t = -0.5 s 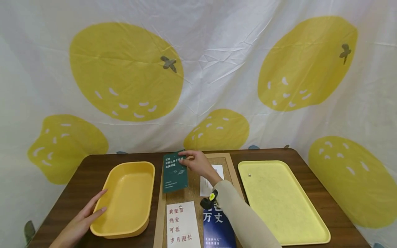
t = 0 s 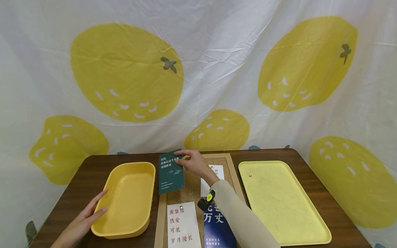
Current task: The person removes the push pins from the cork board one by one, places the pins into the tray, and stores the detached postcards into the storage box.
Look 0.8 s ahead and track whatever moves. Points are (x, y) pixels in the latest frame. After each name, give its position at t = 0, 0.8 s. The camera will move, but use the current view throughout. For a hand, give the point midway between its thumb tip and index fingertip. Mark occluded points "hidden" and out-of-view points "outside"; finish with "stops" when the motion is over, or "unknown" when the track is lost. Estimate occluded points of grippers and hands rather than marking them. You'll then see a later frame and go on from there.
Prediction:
dark green postcard: (171, 172) (156, 177)
right hand: (178, 156) (163, 160)

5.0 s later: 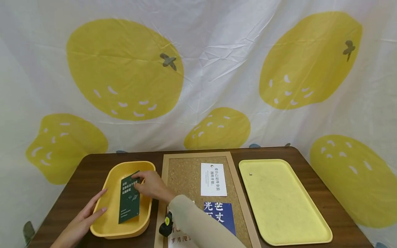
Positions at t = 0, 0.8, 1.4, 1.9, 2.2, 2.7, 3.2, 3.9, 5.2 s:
right hand: (139, 178) (140, 179) (140, 179) (140, 179) (140, 179) (141, 178) (141, 178) (141, 179) (147, 173)

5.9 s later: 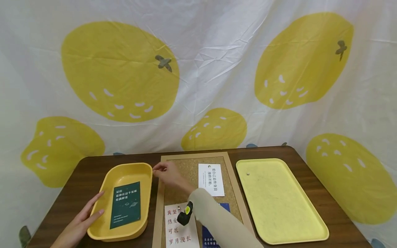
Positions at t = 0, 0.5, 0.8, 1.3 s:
right hand: (158, 169) (172, 164) (180, 163) (194, 161)

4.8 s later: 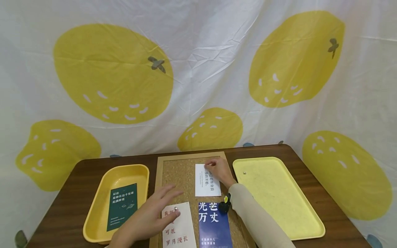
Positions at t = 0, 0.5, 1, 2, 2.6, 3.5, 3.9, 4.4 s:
left hand: (186, 198) (198, 194) (205, 191) unknown

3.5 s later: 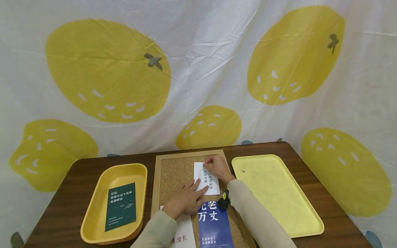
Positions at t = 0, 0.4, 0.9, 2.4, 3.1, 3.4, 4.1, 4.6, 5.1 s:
small metallic push pin: (205, 165) (204, 165) (204, 165) (206, 164) (205, 164) (205, 163) (212, 162) (226, 162) (238, 162)
right hand: (207, 163) (207, 163) (207, 164) (208, 163) (207, 163) (207, 162) (213, 160) (226, 160) (237, 161)

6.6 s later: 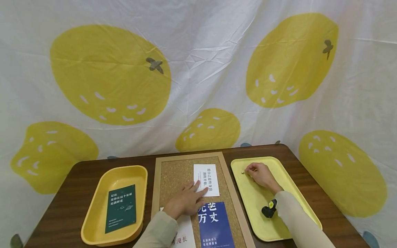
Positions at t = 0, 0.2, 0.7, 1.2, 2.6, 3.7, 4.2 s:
right hand: (246, 168) (245, 168) (245, 169) (245, 169) (246, 162) (228, 160) (219, 162)

